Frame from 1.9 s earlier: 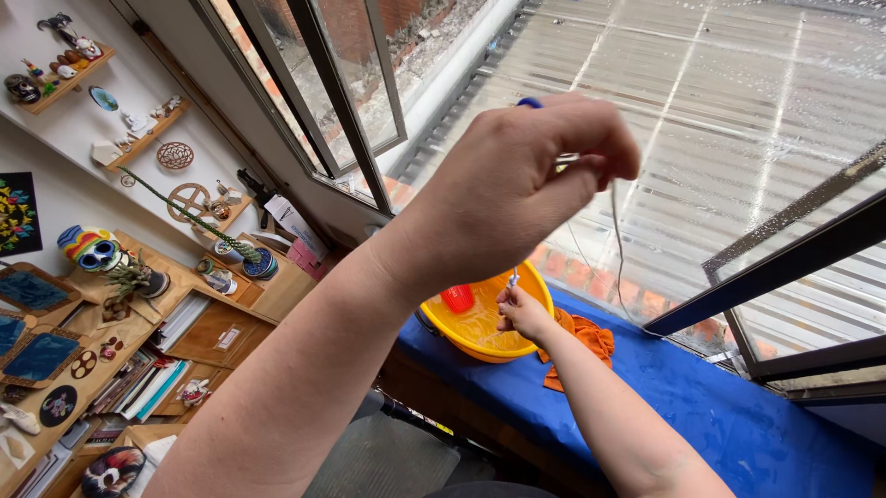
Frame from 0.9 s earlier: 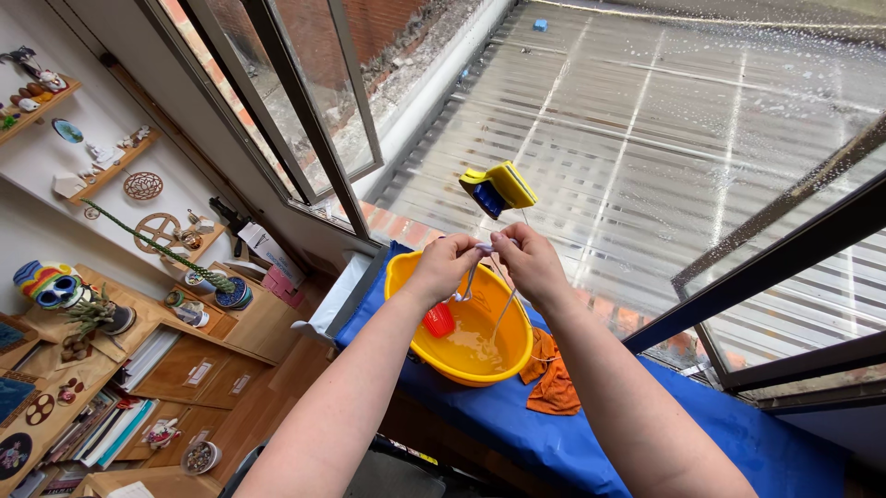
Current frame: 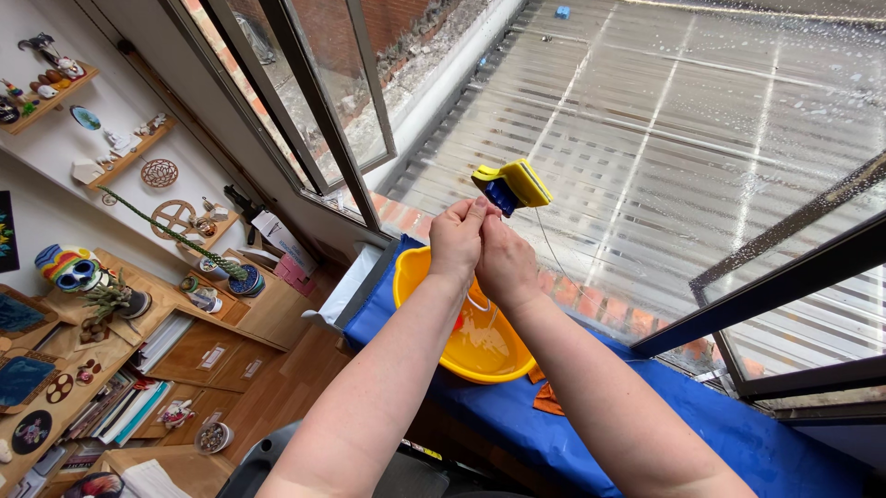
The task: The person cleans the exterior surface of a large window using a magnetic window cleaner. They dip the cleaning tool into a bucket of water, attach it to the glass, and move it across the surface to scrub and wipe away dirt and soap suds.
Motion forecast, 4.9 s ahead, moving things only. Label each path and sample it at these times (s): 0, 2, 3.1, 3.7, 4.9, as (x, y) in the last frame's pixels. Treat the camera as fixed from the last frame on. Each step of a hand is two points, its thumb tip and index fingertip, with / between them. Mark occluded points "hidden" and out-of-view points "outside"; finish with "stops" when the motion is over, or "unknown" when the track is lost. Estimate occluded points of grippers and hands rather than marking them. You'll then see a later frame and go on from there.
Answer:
white safety cord: (478, 293) (441, 116) (458, 313) (470, 183) (448, 194)
right hand: (477, 234)/(482, 228) (503, 319)/(505, 330) (544, 328)/(543, 316) (447, 261)/(443, 248) (503, 366)/(514, 343)

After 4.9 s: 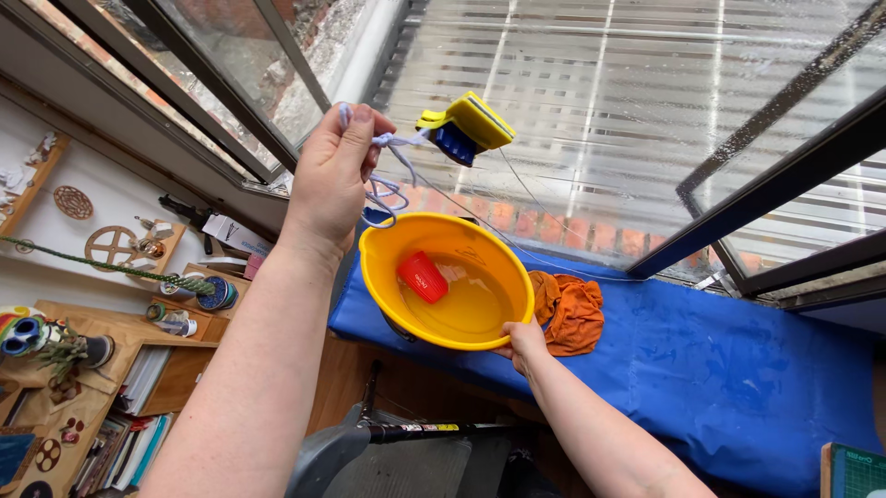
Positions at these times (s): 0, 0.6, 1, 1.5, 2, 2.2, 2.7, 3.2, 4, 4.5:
yellow and blue magnetic window cleaner: (465, 129) (465, 129) (465, 129) (465, 129) (465, 129) (465, 129) (465, 129) (463, 129) (572, 169) (436, 165)
white safety cord: (382, 166) (435, 123) (555, 165) (609, 265) (587, 270) (545, 270) (427, 265) (398, 271) (454, 272) (408, 279)
yellow plastic bucket: (446, 282) (496, 346) (639, 387) (742, 374) (754, 389) (772, 387) (759, 386) stops
left hand: (368, 112)/(389, 132) (406, 43)/(447, 42) (548, 100)/(581, 102) (619, 209)/(638, 224) (584, 220)/(588, 244) (529, 218)/(533, 251) (405, 234)/(414, 258) (382, 244)/(391, 268) (448, 239)/(448, 263) (404, 250)/(407, 271)
right hand: (501, 332)/(509, 305) (604, 405)/(603, 369) (768, 495)/(774, 460) (863, 480)/(881, 462) (876, 469)/outside (859, 465)/outside (553, 250)/(549, 238) (471, 147)/(453, 139) (569, 187)/(554, 181) (442, 182)/(430, 179)

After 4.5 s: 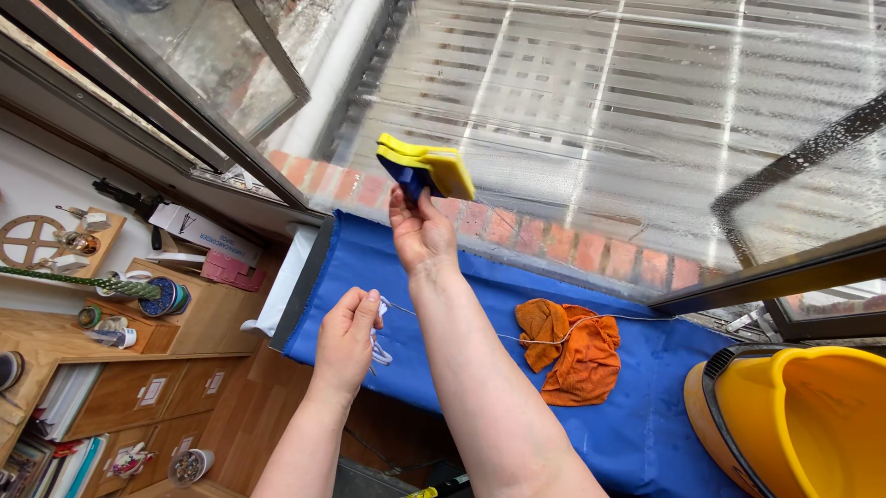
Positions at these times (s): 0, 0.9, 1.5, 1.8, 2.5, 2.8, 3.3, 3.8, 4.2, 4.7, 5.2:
yellow and blue magnetic window cleaner: (424, 169) (431, 212) (525, 247) (542, 252) (438, 233) (476, 241) (524, 256) (507, 251) (510, 250) (517, 256) (432, 225)
white safety cord: (379, 332) (403, 310) (427, 297) (429, 295) (411, 299) (415, 292) (416, 291) (417, 291) (419, 289) (421, 284) (370, 296)
left hand: (375, 292)/(379, 319) (392, 271)/(395, 296) (422, 272)/(432, 244) (420, 265)/(431, 245) (412, 267)/(416, 246) (410, 271)/(417, 246) (412, 271)/(420, 247) (413, 273)/(420, 249) (413, 269)/(408, 242) (414, 267)/(404, 246) (355, 262)/(351, 262)
right hand: (432, 189)/(416, 183) (435, 224)/(422, 223) (532, 264)/(520, 257) (545, 270)/(534, 264) (441, 243)/(431, 241) (482, 256)/(473, 252) (527, 265)/(532, 273) (492, 259)/(490, 272) (498, 261)/(506, 287) (505, 263)/(514, 291) (417, 237)/(439, 247)

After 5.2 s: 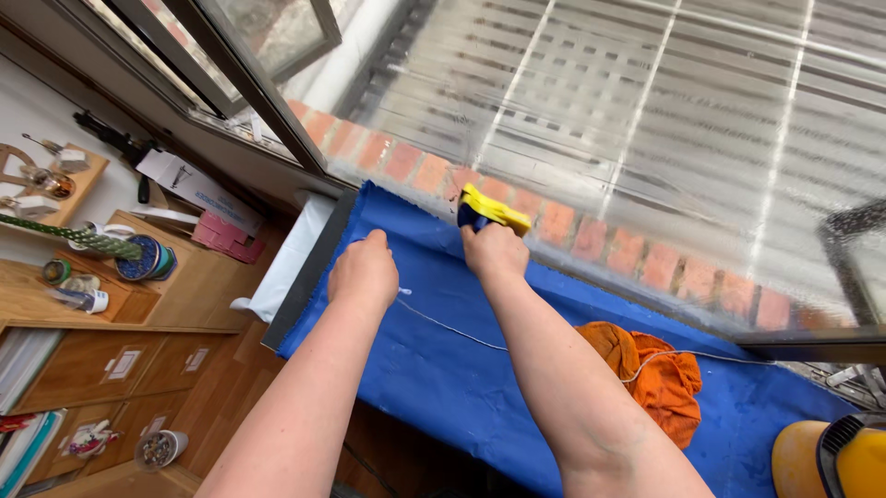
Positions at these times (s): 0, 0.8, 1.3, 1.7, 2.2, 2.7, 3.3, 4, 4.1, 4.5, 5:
yellow and blue magnetic window cleaner: (491, 212) (499, 38) outside outside hidden hidden hidden hidden hidden hidden hidden
white safety cord: (403, 293) (379, 347) outside outside outside outside hidden hidden hidden hidden hidden
left hand: (388, 248)/(382, 246) (364, 308)/(366, 303) (380, 407)/(392, 388) outside/(429, 387) outside/(266, 491) outside/(276, 454) unknown
right hand: (465, 225)/(488, 240) (453, 78)/(492, 128) outside outside unknown

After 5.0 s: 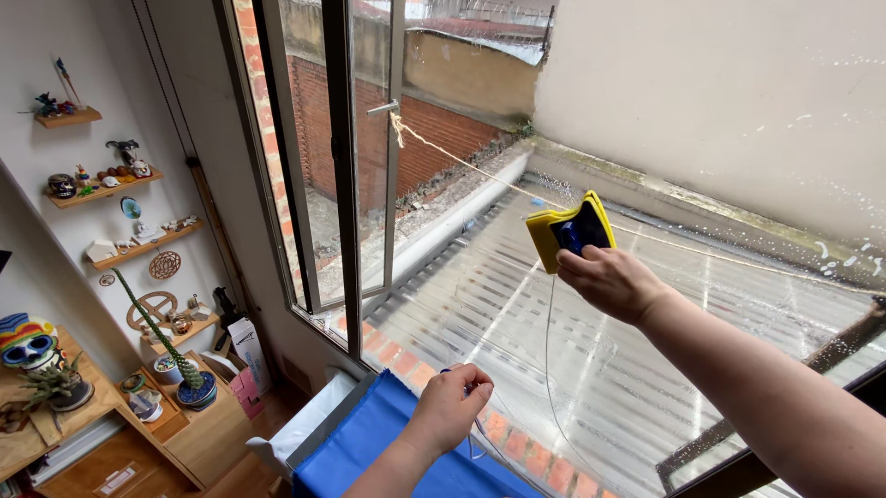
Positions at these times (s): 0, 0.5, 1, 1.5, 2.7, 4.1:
yellow and blue magnetic window cleaner: (572, 234) (570, 177) (701, 249) outside (783, 108) outside
white safety cord: (479, 434) (478, 425) (483, 378) hidden (483, 338) outside
left hand: (491, 389)/(487, 392) (492, 383)/(488, 387) (494, 335)/(492, 339) (490, 341)/(487, 341) (492, 305)/(491, 306) outside
right hand: (576, 278)/(563, 272) (569, 209)/(574, 206) (683, 278)/(681, 273) (623, 23)/(650, 6) (710, 155)/(748, 149) outside

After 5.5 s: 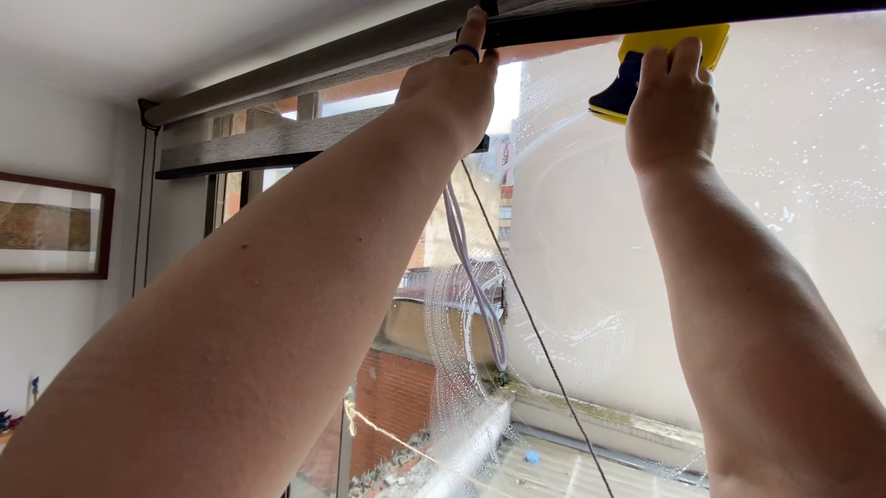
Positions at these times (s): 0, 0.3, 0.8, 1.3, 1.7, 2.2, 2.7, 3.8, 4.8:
yellow and blue magnetic window cleaner: (656, 69) (574, 86) (550, 151) (555, 155) (555, 155) (517, 157) (509, 262) (486, 287) (587, 317)
white safety cord: (471, 263) (451, 217) (470, 317) (474, 288) (457, 342) hidden hidden outside outside
gray roller blind with black bottom bar: (678, 14) (658, 28) (712, 71) (712, 72) (697, 99) (577, 115) hidden hidden hidden
left hand: (441, 108)/(487, 40) (446, 117)/(494, 57) (485, 151)/(505, 99) (492, 142)/(498, 79) (469, 216)/(511, 183) outside outside outside outside
right hand: (649, 90)/(661, 57) (590, 60)/(590, 41) (528, 221)/(525, 212) (599, 243)/(601, 217) (577, 223)/(596, 162) (499, 174)/(520, 125) (523, 301)/(525, 269) (462, 315)/(479, 302) (573, 358)/(591, 342)

